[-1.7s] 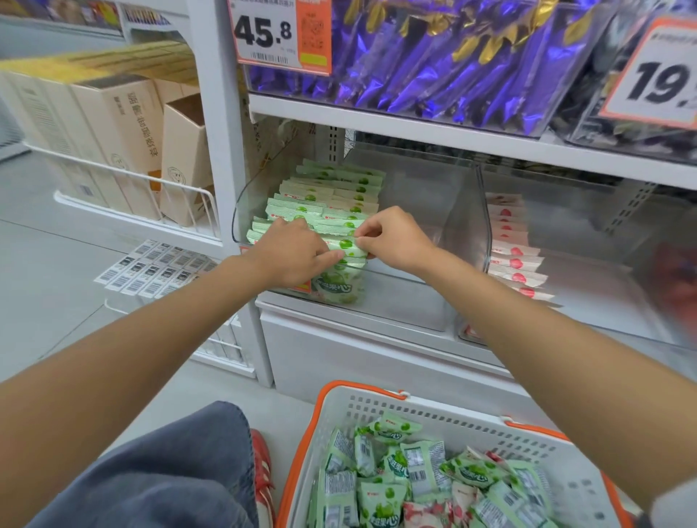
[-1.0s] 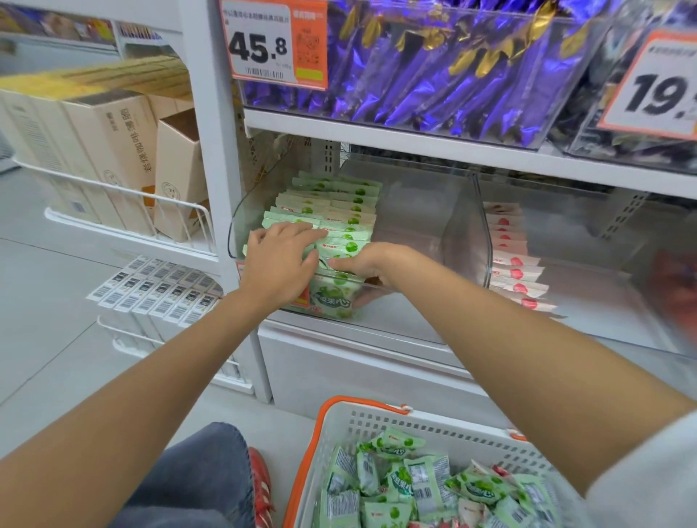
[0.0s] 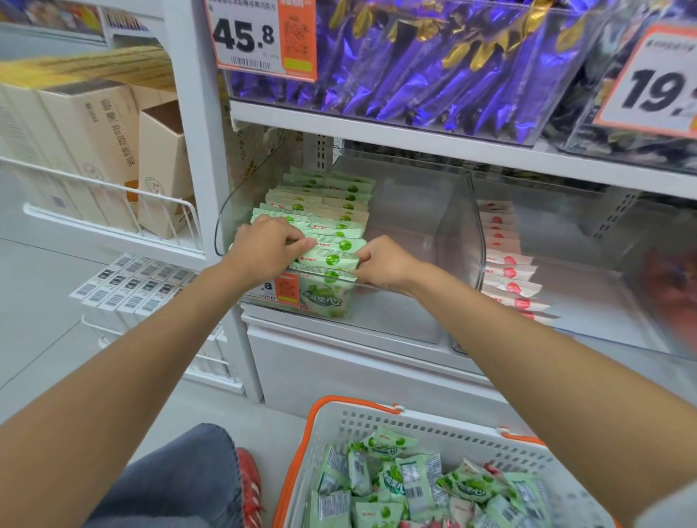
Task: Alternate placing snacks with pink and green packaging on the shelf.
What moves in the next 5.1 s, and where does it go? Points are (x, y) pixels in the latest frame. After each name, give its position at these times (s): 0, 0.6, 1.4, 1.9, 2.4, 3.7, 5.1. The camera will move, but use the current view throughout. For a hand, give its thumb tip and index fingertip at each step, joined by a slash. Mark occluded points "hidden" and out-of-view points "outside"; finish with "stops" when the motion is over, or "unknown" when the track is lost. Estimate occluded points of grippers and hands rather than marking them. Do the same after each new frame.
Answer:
green snack packet: (379, 516) (379, 516) (379, 516) (379, 516) (378, 525) (390, 213) (390, 209)
left hand: (313, 238)/(290, 261) (319, 238)/(323, 220) (355, 264)/(356, 272) (339, 476)/(335, 494) (368, 461)/(354, 468) (347, 204)/(344, 199) (334, 214)/(331, 198)
right hand: (349, 286)/(358, 289) (348, 220)/(327, 251) (396, 271)/(392, 279) (441, 521)/(425, 504) (393, 508)/(395, 510) (397, 216)/(416, 208) (390, 217)/(400, 223)

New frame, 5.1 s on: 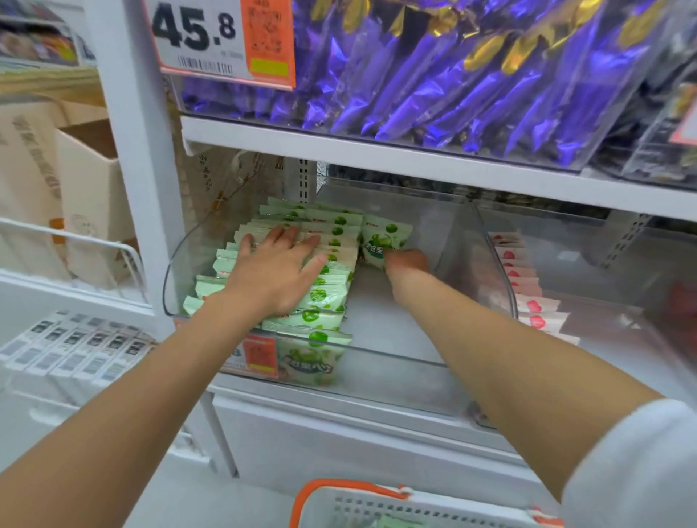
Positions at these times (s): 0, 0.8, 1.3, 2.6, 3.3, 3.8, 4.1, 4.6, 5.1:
green snack packet: outside outside outside (427, 467) (389, 255) (389, 247) (385, 247) (374, 275) (366, 291)
left hand: (321, 252)/(316, 232) (322, 253)/(317, 234) (394, 374)/(381, 382) outside/(428, 494) (341, 252)/(324, 245) (339, 248)/(324, 246) (338, 251)/(325, 246) (344, 254)/(332, 252) (352, 261)/(341, 252)
right hand: (384, 251)/(394, 258) (392, 260)/(401, 261) (431, 356)/(423, 353) (452, 450)/(458, 459) (405, 244)/(405, 237) (377, 259)/(399, 257) (384, 254)/(400, 250) (394, 266)/(411, 263) (392, 306)/(383, 285)

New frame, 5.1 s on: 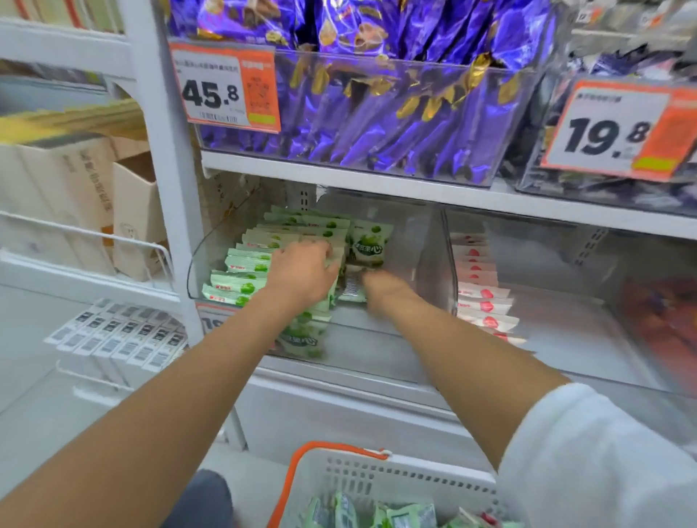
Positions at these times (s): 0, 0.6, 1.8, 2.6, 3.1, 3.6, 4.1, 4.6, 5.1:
green snack packet: (353, 285) (374, 249) (370, 250) (369, 248) (363, 267) stops
green snack packet: hidden hidden hidden hidden hidden hidden hidden outside (394, 345)
left hand: (336, 258)/(329, 251) (325, 254)/(322, 246) (325, 255)/(323, 249) (325, 254)/(325, 248) (326, 253)/(324, 249) (349, 386)/(341, 387) outside (360, 518)/(364, 511) (387, 298)/(361, 332)
right hand: (375, 297)/(369, 280) (375, 266)/(391, 258) (367, 263)/(387, 268) (379, 247)/(388, 253) (374, 274)/(390, 273) (391, 383)/(386, 380) outside outside/(377, 514) (395, 358)/(396, 342)

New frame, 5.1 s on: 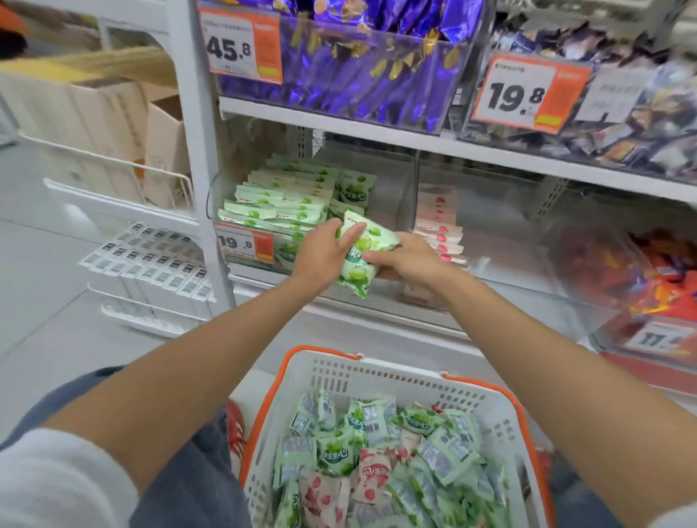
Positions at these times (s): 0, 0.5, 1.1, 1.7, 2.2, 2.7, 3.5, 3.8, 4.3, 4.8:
green snack packet: (363, 254) (370, 202) (357, 199) (354, 204) (352, 203) (352, 203) (352, 203) (352, 203) hidden hidden
green snack packet: hidden hidden hidden hidden hidden hidden (347, 392) (361, 349) (355, 216) (355, 214)
left hand: (360, 221)/(340, 245) (335, 209)/(341, 206) (334, 172)/(342, 174) (331, 179)/(341, 173) (329, 215)/(328, 221) (319, 352)/(324, 328) (332, 405)/(333, 364) (357, 354)/(354, 343) (348, 231)/(331, 224) (324, 198)/(315, 188)
right hand: (363, 264)/(364, 251) (376, 201)/(387, 185) (365, 202)/(374, 200) (363, 205)/(374, 203) (371, 227)/(365, 223) (384, 419)/(375, 408) (364, 378)/(351, 372) (374, 347)/(375, 329) (362, 237)/(365, 214) (363, 218)/(374, 217)

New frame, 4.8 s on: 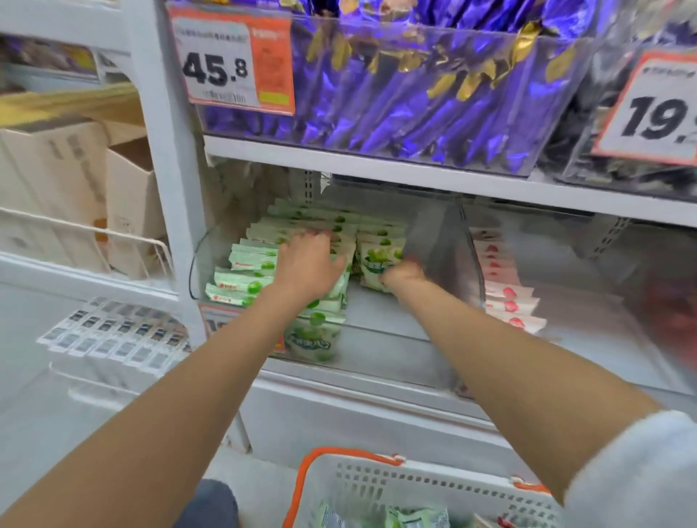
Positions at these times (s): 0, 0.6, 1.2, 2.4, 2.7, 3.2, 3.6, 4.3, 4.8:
green snack packet: hidden hidden hidden (421, 434) (422, 327) (375, 263) (374, 266) (377, 271) (377, 271)
left hand: (345, 253)/(331, 238) (342, 251)/(338, 239) (370, 476)/(365, 474) (419, 367)/(394, 414) (414, 275)/(384, 320) (341, 250)/(330, 255) (344, 252)/(334, 253) (372, 292)/(366, 303) (352, 520)/(335, 524)
right hand: (390, 271)/(402, 267) (383, 278)/(392, 275) (440, 508)/(425, 503) (427, 453)/(427, 433) (410, 348)/(415, 317) (380, 267)/(404, 255) (366, 273)/(407, 259) (409, 297)/(403, 284) outside

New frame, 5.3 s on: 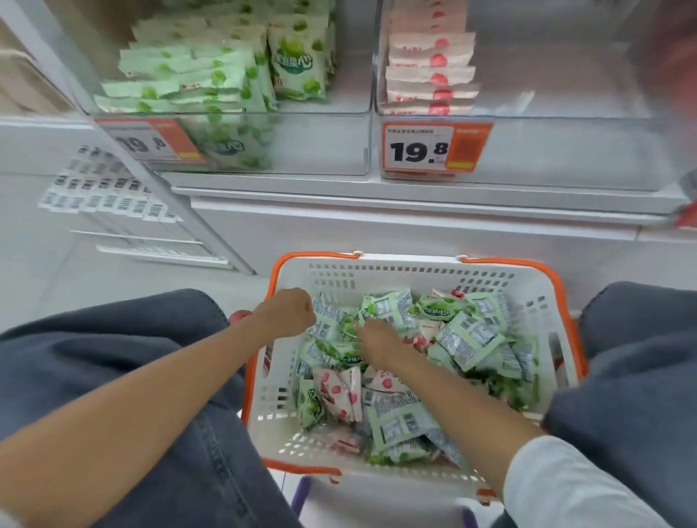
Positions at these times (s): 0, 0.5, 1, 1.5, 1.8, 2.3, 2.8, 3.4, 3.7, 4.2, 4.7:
green snack packet: (344, 351) (331, 256) (258, 65) (294, 79) (297, 74) (292, 73) (296, 76) stops
pink snack packet: (384, 380) (384, 380) (384, 380) (384, 380) (384, 380) (384, 380) (384, 380) (382, 369) (386, 325) (415, 271) (537, 140)
left hand: (304, 315)/(300, 323) (335, 219)/(336, 257) outside/(219, 72) (207, 22)/(215, 64) (209, 25)/(217, 66) (218, 40)/(226, 53) (302, 258)/(300, 271) (328, 328)/(327, 335) (336, 327)/(331, 328) (407, 272)/(409, 243) (496, 71)/(457, 132)
right hand: (366, 349)/(364, 342) (355, 237)/(354, 246) (304, 28)/(308, 56) (314, 53)/(327, 54) (302, 86)/(321, 70) (318, 81)/(322, 83) (390, 268)/(382, 270) (390, 367)/(400, 353) (385, 341)/(394, 312) (424, 286)/(433, 235) (496, 158)/(487, 143)

